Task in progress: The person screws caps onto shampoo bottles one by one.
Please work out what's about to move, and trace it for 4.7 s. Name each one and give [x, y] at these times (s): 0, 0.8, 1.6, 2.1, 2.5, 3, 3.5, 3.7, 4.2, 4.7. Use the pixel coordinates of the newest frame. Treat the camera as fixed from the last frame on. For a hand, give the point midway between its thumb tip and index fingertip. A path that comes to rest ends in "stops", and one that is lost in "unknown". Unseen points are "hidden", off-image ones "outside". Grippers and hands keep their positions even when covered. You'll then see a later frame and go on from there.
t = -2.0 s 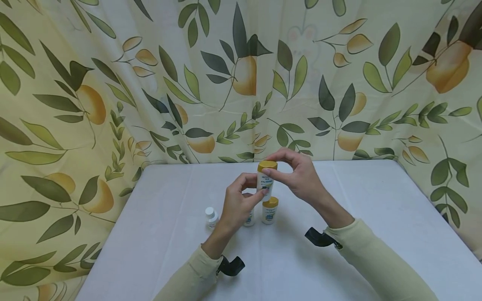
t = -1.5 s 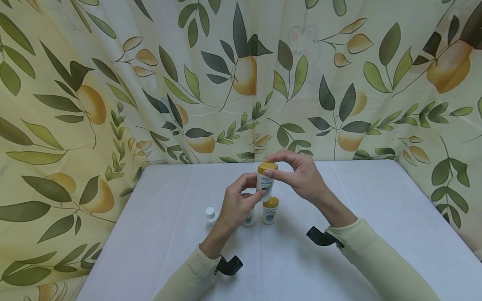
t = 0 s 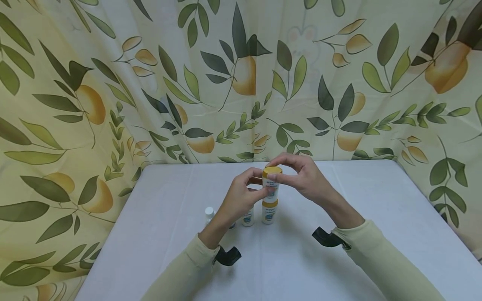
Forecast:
white shampoo bottle: [270, 188] [276, 186] [283, 186] [291, 188] [289, 194] [292, 203] [292, 208] [292, 209] stops
yellow bottle cap: [273, 171] [279, 171] [286, 172] [293, 174] [294, 180] [295, 189] [295, 193] [295, 195] [293, 198] [293, 199]
left hand: [280, 182] [286, 179] [293, 179] [299, 183] [300, 188] [300, 197] [301, 200] [301, 202] [299, 205] [298, 205]
right hand: [277, 173] [284, 172] [291, 172] [299, 175] [300, 181] [299, 189] [301, 193] [300, 195] [299, 198] [299, 200]

